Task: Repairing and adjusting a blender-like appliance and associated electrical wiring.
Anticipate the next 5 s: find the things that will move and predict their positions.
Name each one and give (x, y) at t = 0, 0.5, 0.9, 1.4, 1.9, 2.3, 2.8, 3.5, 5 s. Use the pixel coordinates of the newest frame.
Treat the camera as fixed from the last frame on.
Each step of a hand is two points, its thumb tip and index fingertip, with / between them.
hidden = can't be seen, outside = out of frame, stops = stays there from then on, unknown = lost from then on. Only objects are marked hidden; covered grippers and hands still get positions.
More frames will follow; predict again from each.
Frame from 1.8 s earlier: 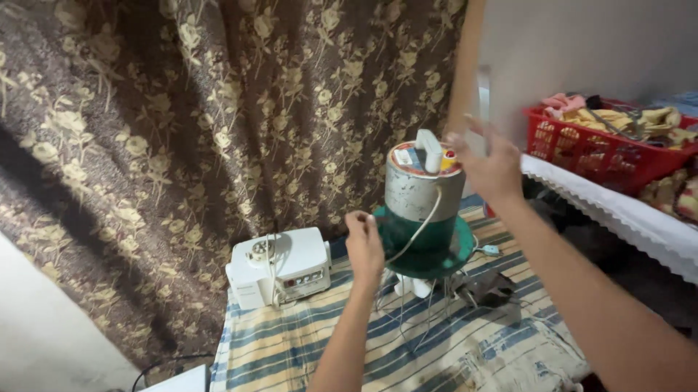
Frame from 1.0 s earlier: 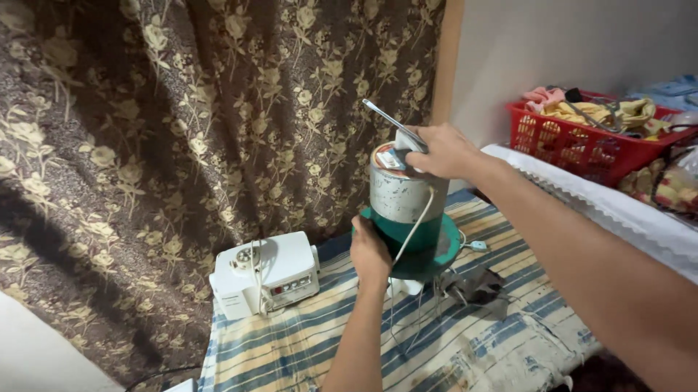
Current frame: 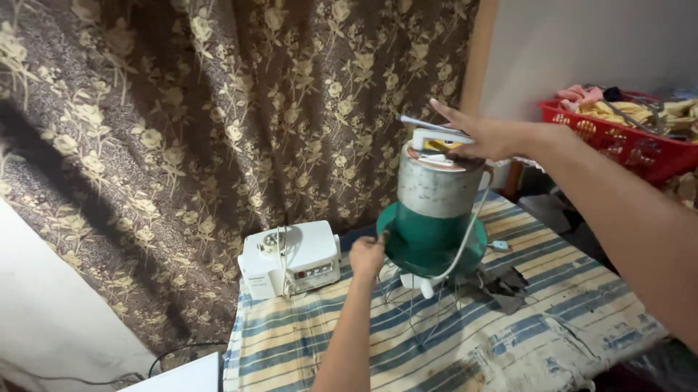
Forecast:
red-handled screwdriver: (442, 128) (445, 125) (442, 133) (488, 162) (458, 235) (444, 249) (460, 250) (461, 248) (422, 284)
left hand: (386, 232)/(372, 241) (404, 243)/(395, 252) (357, 253)/(354, 256) (371, 238)/(370, 250) (401, 233)/(401, 225) (411, 225)/(409, 220) (415, 225)/(411, 221) (422, 226)/(420, 222) (402, 223)/(405, 221)
right hand: (454, 156)/(433, 110) (459, 140)/(449, 120) (447, 146)/(435, 129) (475, 167)/(486, 166) (449, 227)/(454, 230) (443, 247)/(447, 245) (445, 250)/(448, 250) (444, 252)/(447, 252) (421, 284)/(421, 275)

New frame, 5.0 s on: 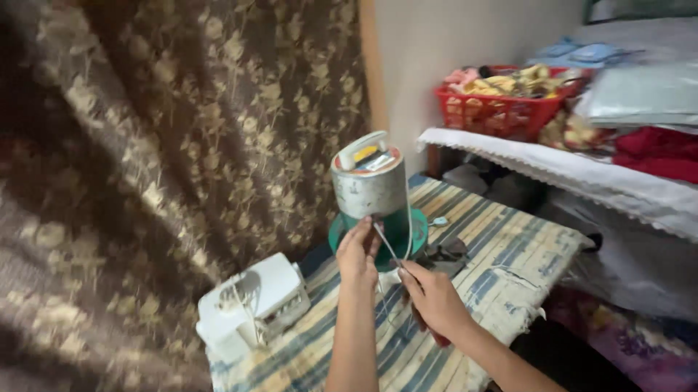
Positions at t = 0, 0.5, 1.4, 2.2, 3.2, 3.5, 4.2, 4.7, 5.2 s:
red-handled screwdriver: (404, 272) (387, 274) (383, 278) (379, 275) (380, 272) (378, 273) (396, 276) (384, 275) (382, 283)
left hand: (366, 224)/(368, 220) (368, 222)/(370, 218) (366, 223)/(368, 218) (363, 222)/(370, 219) (366, 221)/(371, 218) (367, 221)/(372, 219) (370, 219)/(374, 217) (372, 221)/(383, 220) (371, 220)/(379, 221)
right hand: (402, 272)/(399, 265) (383, 276)/(380, 277) (378, 278)/(377, 279) (376, 275)/(377, 279) (376, 274)/(375, 284) (372, 271)/(379, 274) (384, 255)/(376, 262) (374, 252)/(373, 262) (376, 297)/(388, 294)

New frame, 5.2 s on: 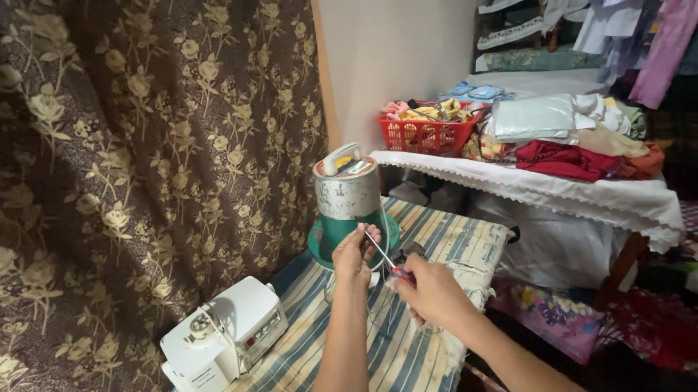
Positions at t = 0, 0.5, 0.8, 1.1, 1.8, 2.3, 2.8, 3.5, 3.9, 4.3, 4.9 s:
right hand: (395, 283)/(403, 280) (389, 282)/(402, 277) (391, 280)/(405, 281) (393, 279)/(402, 282) (401, 271)/(397, 283) (403, 277)/(412, 282) (400, 289)/(418, 285) (392, 294)/(415, 283) (385, 290)/(408, 282) (387, 295)/(404, 284) (391, 299)/(400, 272)

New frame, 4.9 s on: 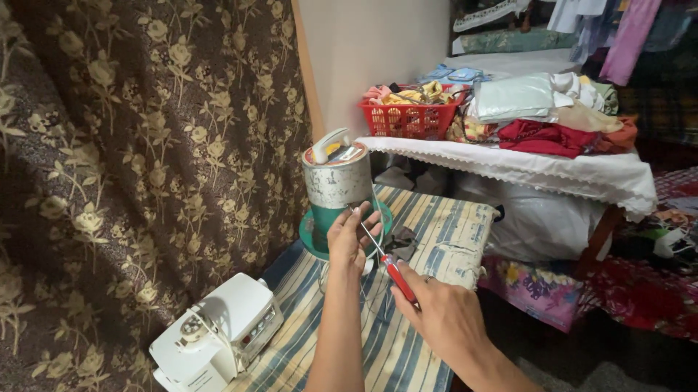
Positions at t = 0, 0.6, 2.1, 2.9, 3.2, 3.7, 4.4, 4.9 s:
red-handled screwdriver: (390, 265) (390, 262) (382, 252) (382, 258) (388, 261) stops
right hand: (396, 292)/(403, 263) (402, 275)/(411, 288) (385, 281)/(403, 265) (388, 282)/(405, 275) (395, 289)/(408, 268) (396, 287)/(407, 265) (400, 280)/(411, 283) (395, 281)/(409, 280)

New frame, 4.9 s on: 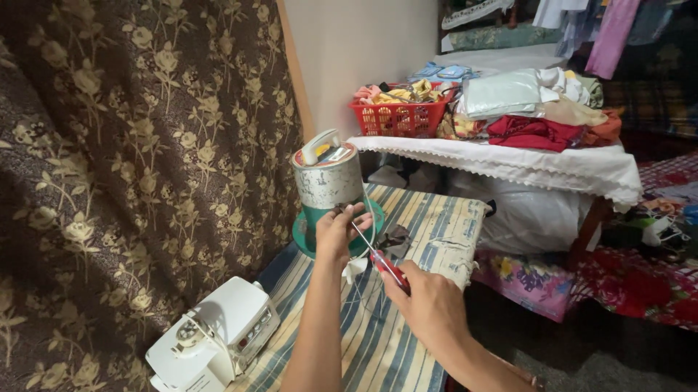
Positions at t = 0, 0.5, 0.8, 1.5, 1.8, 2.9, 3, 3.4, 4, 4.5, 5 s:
red-handled screwdriver: (378, 258) (375, 254) (384, 250) (384, 249) (371, 249) (377, 248) (376, 248) (377, 248) (391, 248) (447, 237) (425, 279)
left hand: (348, 206)/(353, 205) (360, 237)/(375, 234) (366, 232)/(376, 234) (366, 231)/(376, 230) (361, 230)/(371, 232) (360, 219)/(368, 220) (360, 220)/(367, 220) (316, 194)/(296, 193) (332, 167)/(309, 157) (351, 240)/(329, 222) (404, 316)/(380, 297)
right hand: (383, 275)/(398, 274) (397, 258)/(377, 283) (382, 277)/(407, 265) (382, 266)/(406, 272) (369, 278)/(391, 263) (379, 273)/(399, 266) (378, 274)/(399, 263) (381, 269)/(388, 241) (407, 246)/(397, 258) (452, 248)/(444, 248) (430, 311)/(428, 291)

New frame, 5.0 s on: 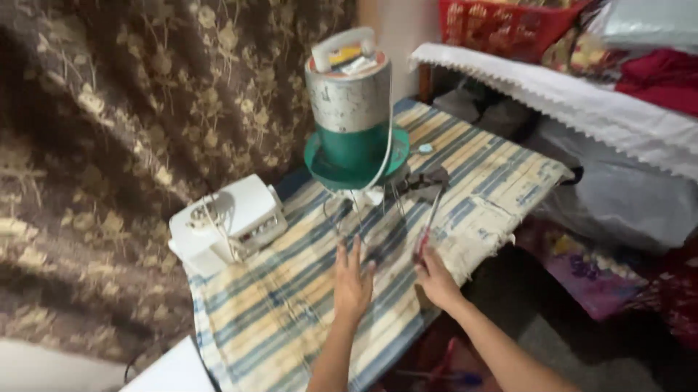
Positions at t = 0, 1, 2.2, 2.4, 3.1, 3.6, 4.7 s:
left hand: (373, 263)/(354, 237) outside/(426, 389) outside outside (461, 303)/(459, 294) (390, 183)/(387, 191) (316, 167)/(308, 171)
right hand: (420, 265)/(428, 244) outside/(427, 389) (428, 387)/(433, 390) outside (457, 289)/(457, 297) (435, 99)/(428, 70) (361, 73)/(343, 62)

